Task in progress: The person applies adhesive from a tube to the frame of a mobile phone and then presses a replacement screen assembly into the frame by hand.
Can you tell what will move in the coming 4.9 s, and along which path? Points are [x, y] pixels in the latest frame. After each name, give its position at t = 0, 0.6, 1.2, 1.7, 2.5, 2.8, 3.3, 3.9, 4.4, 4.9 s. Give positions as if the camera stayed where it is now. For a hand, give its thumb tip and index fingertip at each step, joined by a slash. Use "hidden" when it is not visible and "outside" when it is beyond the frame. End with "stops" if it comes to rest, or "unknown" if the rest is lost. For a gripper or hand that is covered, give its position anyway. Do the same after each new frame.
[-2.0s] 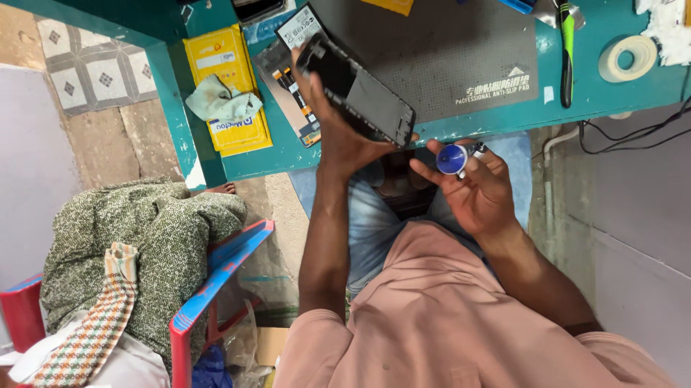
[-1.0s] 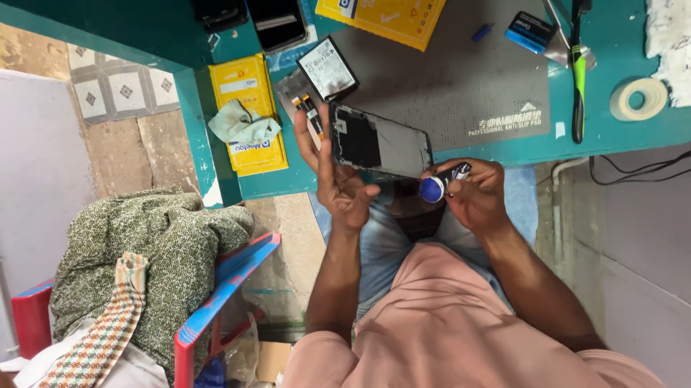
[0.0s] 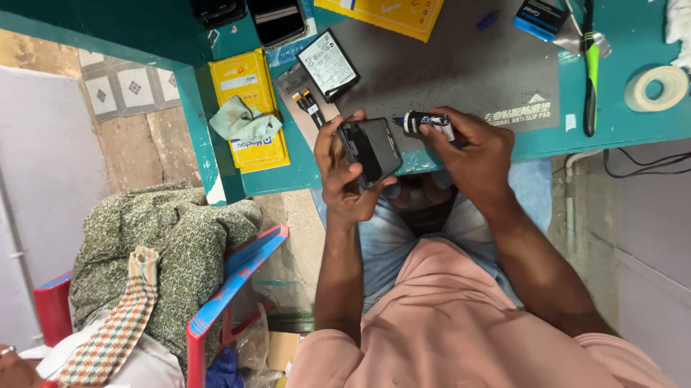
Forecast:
adhesive tube with blue nozzle: [428, 124] [422, 125] [421, 125] [422, 128] [423, 133] [424, 138] [429, 145] [432, 150] [434, 156] [436, 159]
right hand: [419, 123]/[429, 100] [416, 129]/[425, 107] [416, 130]/[423, 111] [417, 132]/[424, 112] [420, 138]/[426, 118] [421, 141]/[428, 122] [426, 148]/[434, 131] [428, 153]/[435, 137] [432, 159]/[437, 142] [433, 162]/[439, 145]

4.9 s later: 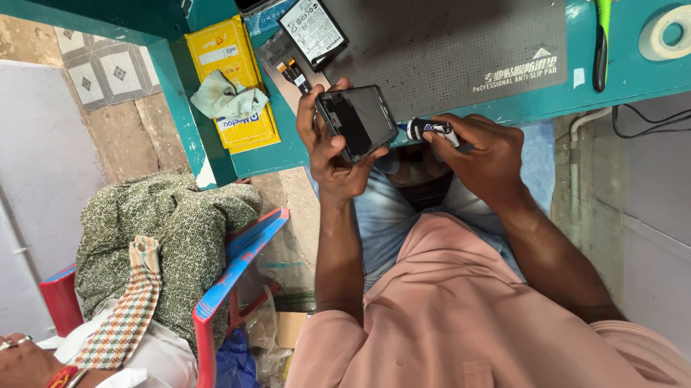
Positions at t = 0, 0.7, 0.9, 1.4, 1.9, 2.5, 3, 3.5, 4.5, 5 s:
black phone frame: [357, 122] [357, 122] [357, 122] [363, 133] [415, 157] [414, 156] [403, 152] [385, 134] [392, 120] [393, 116]
adhesive tube with blue nozzle: [432, 129] [434, 134] [435, 135] [454, 143] [454, 148] [450, 153] [431, 154] [465, 94] [428, 60] [421, 64]
left hand: [393, 152]/[343, 135] [391, 151]/[344, 133] [391, 151]/[344, 133] [402, 156]/[365, 176] [432, 210]/[403, 217] [455, 233]/[358, 133] [437, 231]/[350, 104] [432, 187]/[360, 104] [428, 179]/[377, 78] [428, 175]/[379, 76]
right hand: [430, 133]/[435, 114] [432, 137]/[437, 117] [433, 139]/[438, 120] [468, 139]/[451, 131] [463, 136]/[440, 124] [455, 150]/[437, 130] [431, 149]/[417, 129] [463, 88]/[458, 68] [418, 53]/[428, 27] [415, 61]/[424, 36]

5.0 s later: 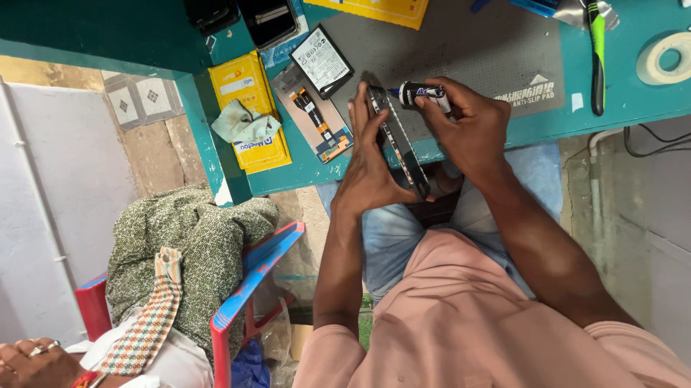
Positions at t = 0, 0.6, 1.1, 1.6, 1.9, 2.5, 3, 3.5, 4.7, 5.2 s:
adhesive tube with blue nozzle: [422, 95] [422, 94] [418, 94] [419, 94] [419, 95] [420, 98] [422, 102] [425, 107] [433, 123] [438, 131]
left hand: [432, 198]/[383, 105] [434, 191]/[370, 98] stops
right hand: [416, 92]/[424, 70] [415, 95]/[420, 75] [413, 96]/[417, 77] [414, 98]/[418, 76] [414, 98]/[418, 78] [416, 100]/[420, 81] [418, 105]/[422, 86] [420, 109]/[424, 90] [429, 126]/[435, 106] [436, 136]/[442, 115]

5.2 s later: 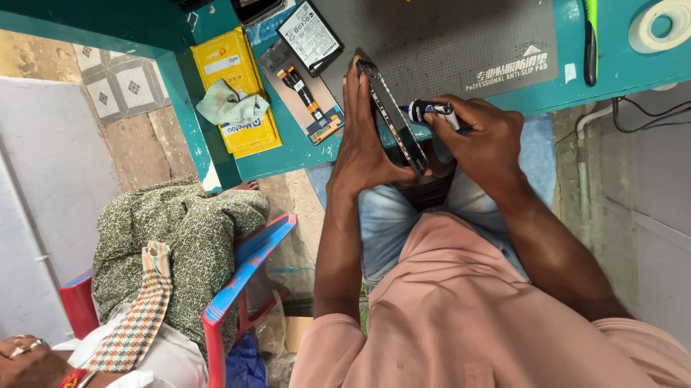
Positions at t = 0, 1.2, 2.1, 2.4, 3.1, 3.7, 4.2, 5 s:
adhesive tube with blue nozzle: [433, 111] [439, 123] [439, 127] [439, 129] [442, 132] [443, 139] [446, 143] [448, 148]
right hand: [431, 116]/[437, 94] [438, 127]/[445, 108] [429, 123]/[436, 101] [428, 123]/[434, 99] [440, 134]/[448, 116] [442, 141]/[450, 122] [436, 138]/[446, 115] [442, 148]/[451, 128]

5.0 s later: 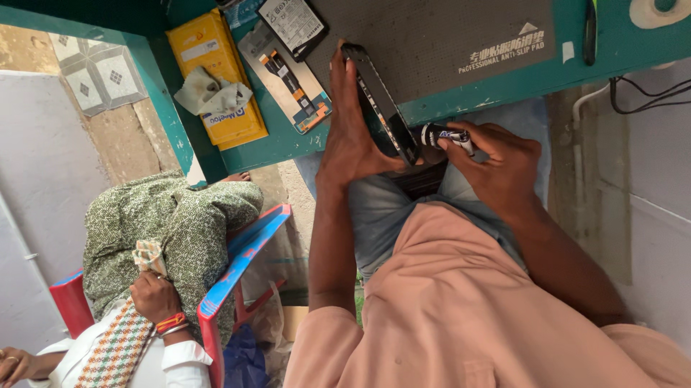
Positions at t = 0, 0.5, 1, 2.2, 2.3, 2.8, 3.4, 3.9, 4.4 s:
black phone frame: [380, 103] [379, 104] [380, 104] [378, 102] [378, 102] [377, 101] [363, 115] [377, 130] [361, 128]
adhesive tube with blue nozzle: [445, 136] [446, 139] [447, 143] [451, 148] [451, 148] [452, 150] [466, 146] [464, 142] [443, 137]
left hand: [418, 156]/[349, 65] [418, 160]/[349, 65] [415, 157]/[349, 63] [415, 159]/[346, 61] [415, 158]/[346, 61] [417, 159]/[344, 63] [417, 151]/[313, 125] [399, 164]/[302, 169] [357, 178]/[318, 101]
right hand: [438, 135]/[448, 114] [444, 143]/[454, 124] [438, 141]/[448, 119] [442, 145]/[451, 126] [441, 145]/[452, 126] [443, 148]/[453, 129] [475, 138]/[460, 126] [474, 135]/[465, 113] [449, 133]/[442, 108]

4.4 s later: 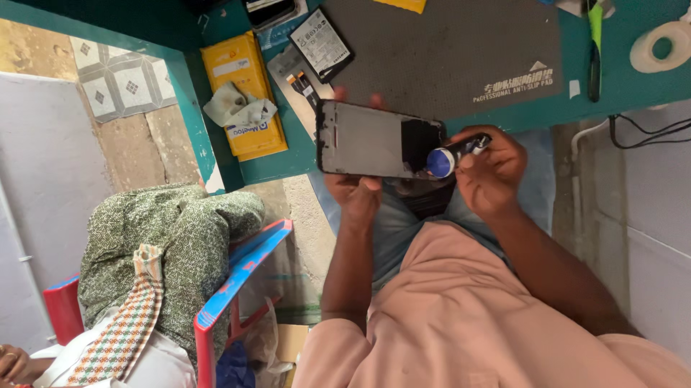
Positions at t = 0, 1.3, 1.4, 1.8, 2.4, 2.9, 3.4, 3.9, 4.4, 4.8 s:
black phone frame: [380, 141] [354, 133] [353, 133] [353, 132] stops
adhesive tube with blue nozzle: [456, 155] [406, 93] [405, 92] [406, 93] [408, 94] [407, 95] stops
left hand: [373, 188]/[340, 114] [378, 153]/[338, 110] [379, 153]/[340, 108] [380, 152]/[342, 109] [379, 152]/[342, 109] [379, 151]/[340, 108] [378, 151]/[339, 106] [380, 150]/[340, 106] stops
right hand: [462, 151]/[455, 129] [393, 90]/[396, 64] [393, 90]/[397, 64] [394, 91]/[398, 65] [397, 92]/[399, 67] stops

